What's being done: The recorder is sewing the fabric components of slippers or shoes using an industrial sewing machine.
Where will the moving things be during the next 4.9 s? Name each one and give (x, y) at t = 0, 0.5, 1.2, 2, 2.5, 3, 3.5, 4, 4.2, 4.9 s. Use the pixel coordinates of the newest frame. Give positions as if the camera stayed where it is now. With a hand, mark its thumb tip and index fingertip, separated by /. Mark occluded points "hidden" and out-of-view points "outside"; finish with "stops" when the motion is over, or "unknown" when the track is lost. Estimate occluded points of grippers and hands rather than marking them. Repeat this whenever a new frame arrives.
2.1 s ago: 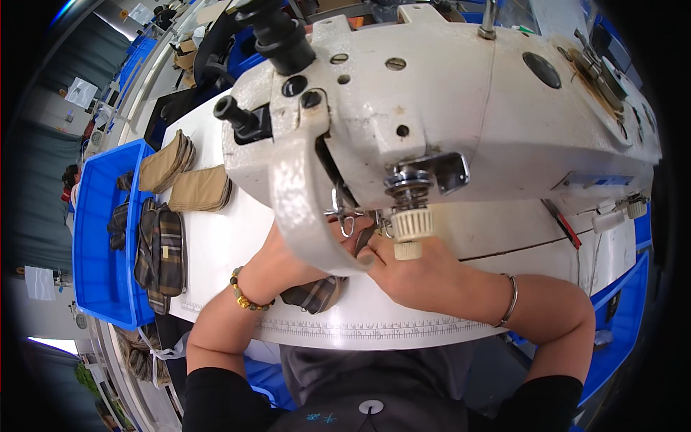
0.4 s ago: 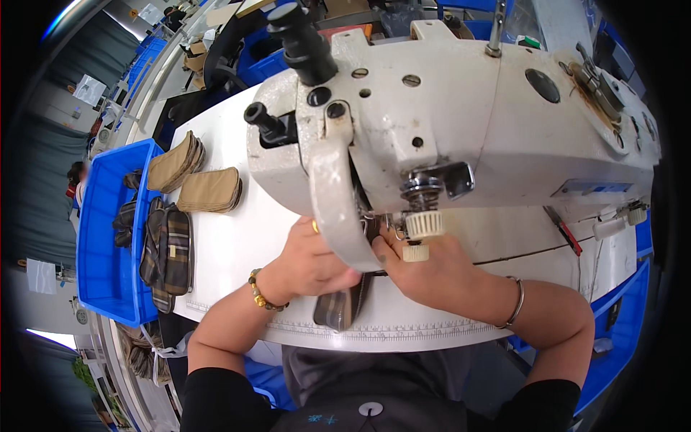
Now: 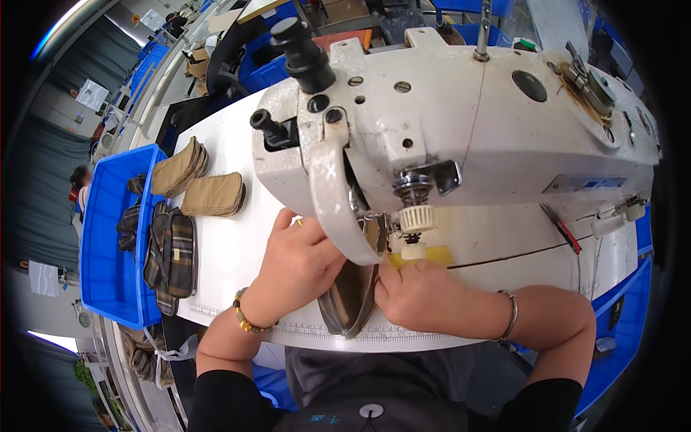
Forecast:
plaid fabric piece with tan lining: (352, 283) (359, 299) (362, 286) (371, 257) (359, 273) (371, 235) (377, 237) (352, 225) (339, 220) (305, 204)
left hand: (348, 250)/(353, 241) (369, 279)/(380, 262) (365, 277)/(381, 254) (374, 269)/(374, 265) (366, 241)/(367, 238) (344, 279)/(362, 265) (356, 275)/(370, 266) (366, 270)/(375, 261) (366, 255)/(370, 248) (352, 244)/(371, 228)
right hand: (392, 293)/(393, 284) (400, 315)/(408, 309) (394, 300)/(396, 285) (398, 309)/(397, 286) (394, 286)/(385, 262) (393, 285)/(391, 268) (393, 302)/(389, 282) (392, 302)/(389, 286) (397, 282)/(385, 262) (398, 273)/(379, 246)

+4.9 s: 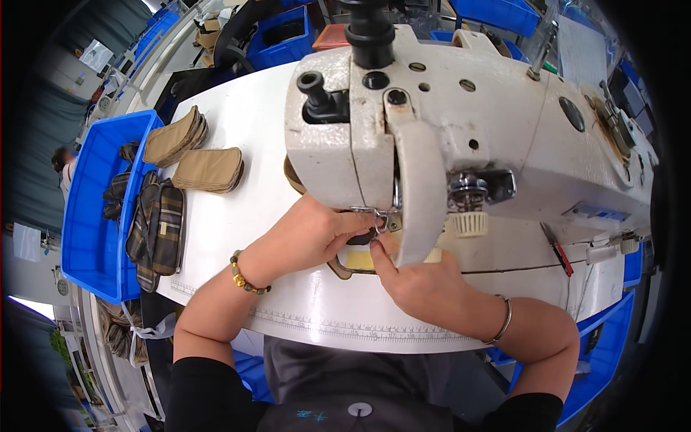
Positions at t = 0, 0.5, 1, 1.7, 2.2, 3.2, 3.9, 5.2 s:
plaid fabric piece with tan lining: (308, 189) (298, 176) (288, 185) (299, 165) (301, 168) (297, 174) hidden (281, 188)
left hand: (352, 237)/(374, 223) (350, 244)/(373, 227) (352, 238)/(361, 228) (346, 234)/(362, 219) (355, 238)/(370, 221) (352, 243)/(370, 225) (350, 237)/(365, 220) (352, 228)/(360, 218)
right hand: (394, 272)/(379, 243) (391, 274)/(380, 246) (398, 262)/(389, 245) (400, 248)/(411, 245) (394, 250)/(403, 242) (400, 250)/(395, 245) (394, 273)/(400, 271) (398, 263)/(394, 252)

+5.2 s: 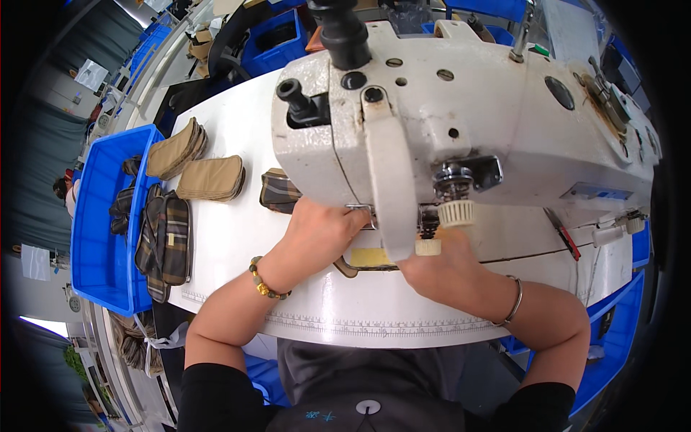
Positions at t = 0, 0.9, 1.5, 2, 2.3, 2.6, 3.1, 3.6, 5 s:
plaid fabric piece with tan lining: (283, 192) (388, 304) hidden hidden hidden hidden hidden hidden hidden
tan oval fabric piece: (209, 177) (209, 177) (217, 177) (222, 172) (294, 245) (314, 265) (307, 266) (297, 267) (297, 267)
plaid fabric upper with label: (172, 238) (172, 238) (172, 238) (172, 238) (172, 238) (172, 238) (182, 229) (200, 274) (340, 363)
left hand: (355, 226)/(362, 215) (388, 351)/(392, 344) (218, 176)/(219, 169) (237, 169)/(234, 171) (322, 238)/(313, 234) (304, 249)/(295, 244) (186, 230)/(170, 226) (199, 283)/(196, 256) (333, 339)/(330, 329)
right hand: (404, 258)/(399, 248) (436, 318)/(429, 321) (485, 328)/(489, 320) (458, 290)/(459, 284) (411, 304)/(409, 297) (346, 309)/(354, 263) unknown

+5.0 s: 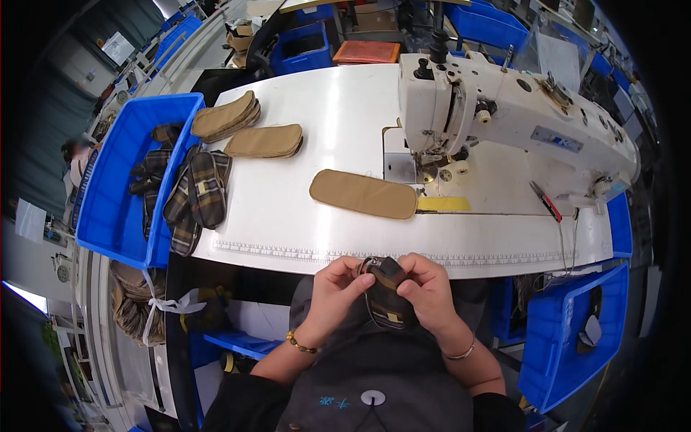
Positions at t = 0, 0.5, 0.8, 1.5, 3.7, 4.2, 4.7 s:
plaid fabric upper with label: (384, 292) (378, 297) (375, 301) (377, 303) (357, 288) (358, 286) (362, 280)
left hand: (371, 279)/(368, 272) (367, 280)/(379, 272) (383, 297)/(386, 289) (380, 285)/(383, 287) (364, 271)/(366, 275) (362, 269)/(366, 271) (348, 266)/(358, 268)
right hand: (388, 286)/(394, 283) (400, 271)/(399, 284) (393, 274)/(392, 288) (396, 277)/(395, 291) unknown

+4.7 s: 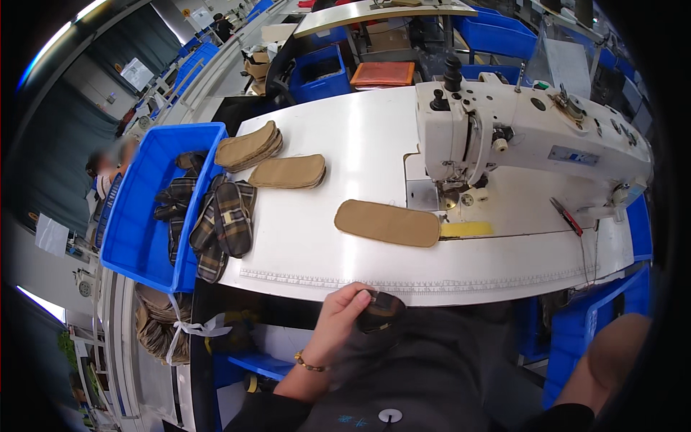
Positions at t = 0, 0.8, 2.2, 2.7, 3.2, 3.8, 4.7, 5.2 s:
tan oval fabric piece: (387, 224) (343, 210) (351, 195) (350, 196) (347, 198) (347, 190) (346, 190) (351, 187)
plaid fabric upper with label: (379, 311) (382, 242) (372, 223) (375, 221) (375, 222) (380, 213) (378, 214) (372, 207)
left hand: (367, 295)/(376, 296) (425, 214)/(418, 220) (424, 210)/(418, 207) (429, 205)/(419, 199) (430, 204)/(421, 194) (417, 181)/(414, 167) (417, 181)/(414, 168) (416, 217)/(426, 198)
right hand: (649, 228)/(638, 222) (429, 263)/(422, 250) (442, 250)/(434, 237) (443, 248)/(436, 233) (444, 253)/(434, 235) (444, 233)/(433, 213) (447, 227)/(434, 208) (447, 228)/(434, 208)

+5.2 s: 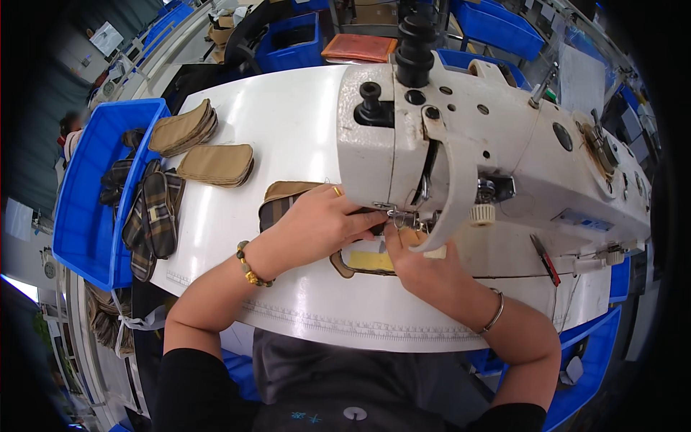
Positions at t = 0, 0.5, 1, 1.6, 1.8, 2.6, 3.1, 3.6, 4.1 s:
tan oval fabric piece: (292, 190) (291, 188) (289, 187) (286, 189) (283, 194) hidden hidden (364, 283) (362, 296)
plaid fabric upper with label: (315, 216) (306, 213) (306, 212) (304, 214) (296, 216) (320, 267) (328, 273) (337, 276) (341, 276)
left hand: (367, 238)/(383, 217) (366, 223)/(380, 211) (371, 222)/(380, 210) (373, 221)/(379, 207) (376, 220)/(378, 207) (374, 217)/(378, 201) (376, 220)/(377, 195) (373, 213)/(374, 193) (375, 214)/(378, 194)
right hand: (405, 251)/(393, 226) (410, 247)/(395, 220) (407, 253)/(396, 231) (409, 255)/(395, 229) (409, 256)/(395, 232) (399, 261)/(388, 236) (396, 264)/(384, 237) (385, 276)/(373, 256) (378, 285)/(373, 267)

